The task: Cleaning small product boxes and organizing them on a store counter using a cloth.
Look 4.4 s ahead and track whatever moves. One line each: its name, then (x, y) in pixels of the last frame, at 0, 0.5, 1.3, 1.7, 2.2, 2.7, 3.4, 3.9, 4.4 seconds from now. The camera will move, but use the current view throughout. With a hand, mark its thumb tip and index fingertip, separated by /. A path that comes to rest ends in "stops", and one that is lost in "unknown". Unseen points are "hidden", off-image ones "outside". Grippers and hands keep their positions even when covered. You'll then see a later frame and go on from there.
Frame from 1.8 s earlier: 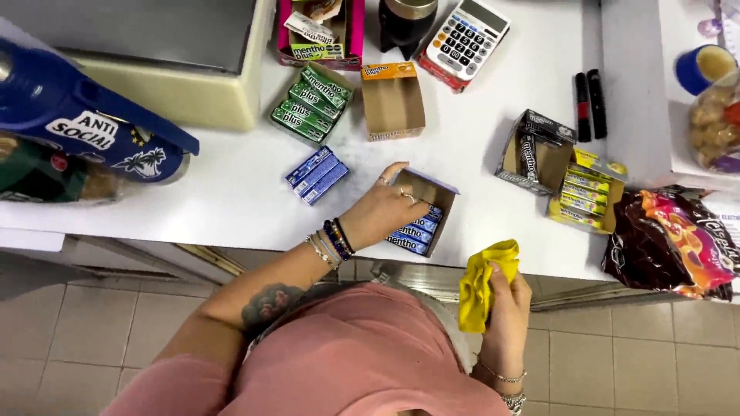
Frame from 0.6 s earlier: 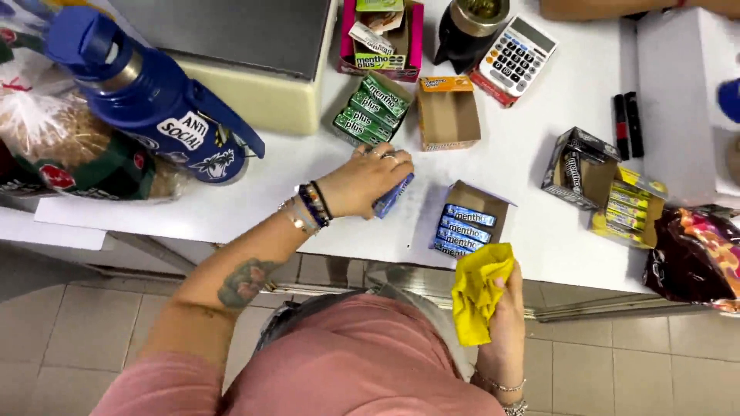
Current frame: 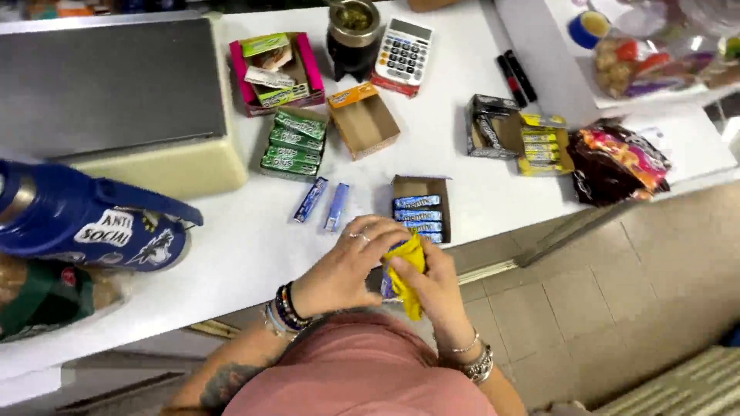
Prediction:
yellow cloth: (407, 272) (480, 304) (493, 239) (488, 225) (473, 226) (502, 222) (431, 232) (481, 221) (500, 254)
blue Mentho candy pack: (393, 268) (441, 278) (425, 194) (418, 185) stops
blue Mentho candy pack: (336, 207) (336, 207) (336, 207) (336, 207) (336, 207) (339, 209) (394, 217) (457, 257) (454, 234)
left hand: (380, 292)/(407, 236) (437, 322)/(463, 239) (411, 199)/(424, 185) (408, 190)/(408, 186) (403, 186)/(411, 180) (323, 195)/(344, 187) (408, 253)/(392, 181) (462, 276)/(470, 215) (467, 274)/(451, 192)
right hand: (395, 258)/(397, 254) (440, 300)/(414, 282) (457, 258)/(448, 207) (447, 246)/(440, 195) (446, 246)/(436, 198) (488, 219)/(488, 189) (441, 244)/(426, 215) (453, 228)/(455, 226) (455, 265)/(453, 266)

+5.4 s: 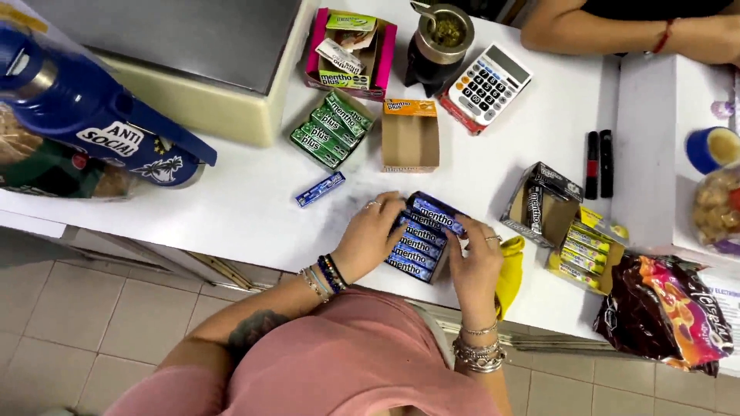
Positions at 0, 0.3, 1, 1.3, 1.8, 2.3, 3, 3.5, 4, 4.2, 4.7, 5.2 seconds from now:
blue thermos with stickers: (95, 118) (95, 118) (95, 118) (95, 118) (95, 118) (95, 118) (95, 118) (95, 118) (113, 112) (118, 111) (270, 145) (526, 70)
blue Mentho candy pack: (437, 215) (431, 210) (427, 202) (425, 204) (431, 195) (431, 201) (431, 204) (428, 203) stops
left hand: (403, 223)/(403, 205) (394, 230)/(413, 214) (394, 228)/(415, 216) (392, 228)/(413, 218) (419, 238)/(421, 208) (412, 245)/(420, 212) (407, 246)/(419, 214) (176, 217)/(152, 203) (136, 294)/(160, 280) (106, 301)/(141, 290) (156, 251)/(192, 252) (229, 220)/(246, 224)
right hand: (452, 231)/(457, 218) (445, 222)/(449, 208) (429, 211)/(424, 203) (429, 206)/(427, 210) (435, 202)/(431, 207) (435, 211)/(430, 210) (442, 225)/(422, 212) (341, 234)/(336, 210) (158, 139)/(190, 134) (176, 123)/(213, 141) (358, 146)/(365, 140) (645, 84)/(614, 150)

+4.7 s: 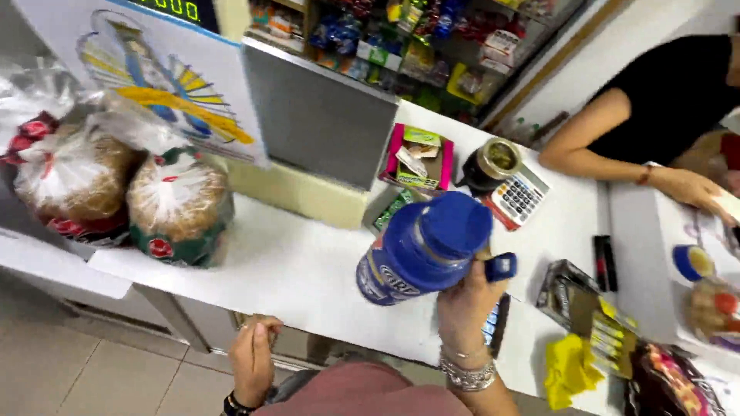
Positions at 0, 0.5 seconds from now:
blue thermos with stickers: (419, 251) (625, 229)
left hand: (258, 325)/(282, 327) (320, 297)/(329, 301)
right hand: (474, 253)/(473, 247) (694, 243)/(669, 278)

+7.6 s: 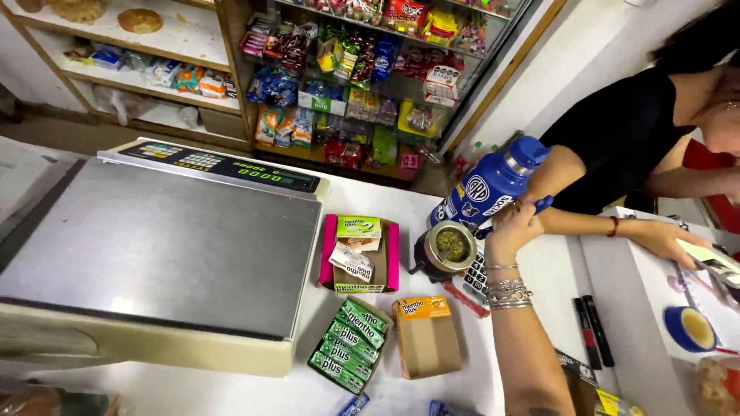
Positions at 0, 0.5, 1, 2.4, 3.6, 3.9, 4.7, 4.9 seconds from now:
blue thermos with stickers: (486, 191) (480, 195) (468, 213) stops
blue Mentho candy pack: (354, 406) (354, 406) (354, 406) (354, 406) outside outside outside outside
right hand: (532, 195)/(515, 220) (523, 197)/(508, 216) (535, 348)/(526, 368) outside outside outside outside outside

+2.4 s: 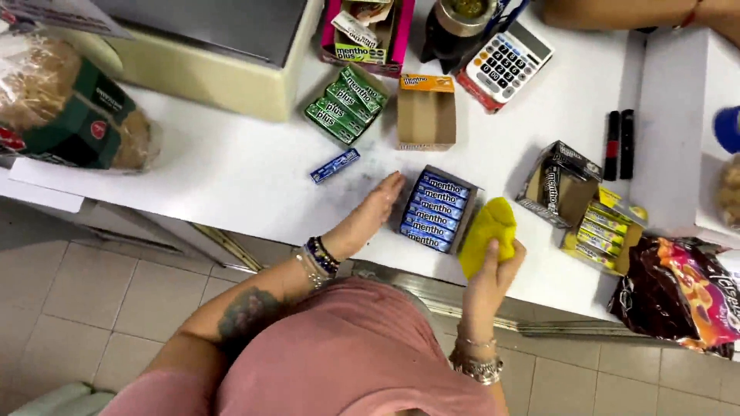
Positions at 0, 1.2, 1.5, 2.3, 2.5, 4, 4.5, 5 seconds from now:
yellow cloth: (489, 235) (358, 252) (340, 260) (444, 285) (472, 274) (435, 281) (415, 288) (426, 306)
blue Mentho candy pack: (334, 165) (353, 218) (353, 235) (428, 275) (434, 298) (420, 272) (399, 276) (387, 279)
left hand: (386, 186)/(397, 173) (333, 242)/(321, 236) (339, 268)/(316, 248) (414, 292)/(472, 269) (422, 315)/(481, 274) (413, 320)/(436, 229) (389, 314)/(415, 243) (379, 325)/(406, 254)
right hand: (499, 245)/(504, 238) (390, 268)/(377, 241) (347, 266)/(384, 221) (425, 275)/(469, 232) (461, 271)/(477, 232) (421, 282)/(415, 266) (406, 284)/(397, 283) (437, 307)/(445, 285)

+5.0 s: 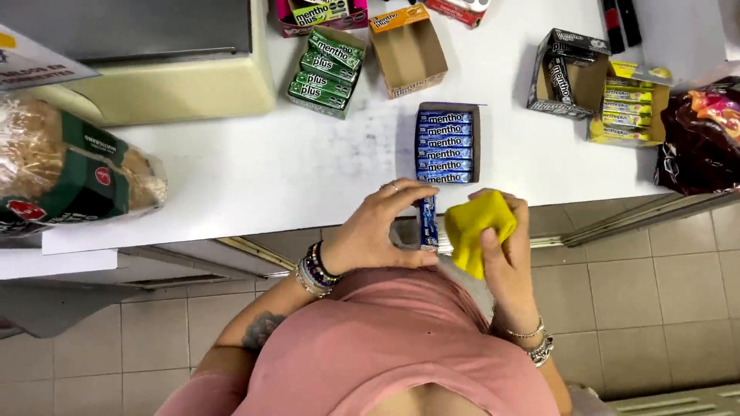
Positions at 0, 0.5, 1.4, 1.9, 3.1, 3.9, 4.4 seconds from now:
yellow cloth: (478, 229) (531, 236) (589, 159) (568, 144) hidden hidden hidden
blue Mentho display box: (447, 143) (447, 143) (447, 143) (453, 140) outside outside outside
blue Mentho candy pack: (445, 131) (445, 131) (445, 131) (445, 131) outside outside outside
blue Mentho candy pack: (445, 118) (445, 118) (445, 118) (445, 118) outside outside outside
blue Mentho candy pack: (428, 220) (429, 192) (451, 173) (455, 174) outside outside outside
blue Mentho candy pack: (445, 142) (445, 142) (445, 142) (445, 142) outside outside outside
left hand: (437, 264)/(439, 189) (449, 217)/(421, 174) (447, 188)/(452, 159) (437, 180)/(436, 161) outside outside outside
right hand: (489, 226)/(487, 207) (562, 224)/(529, 233) (566, 160)/(605, 141) (462, 185)/(473, 157) outside outside outside

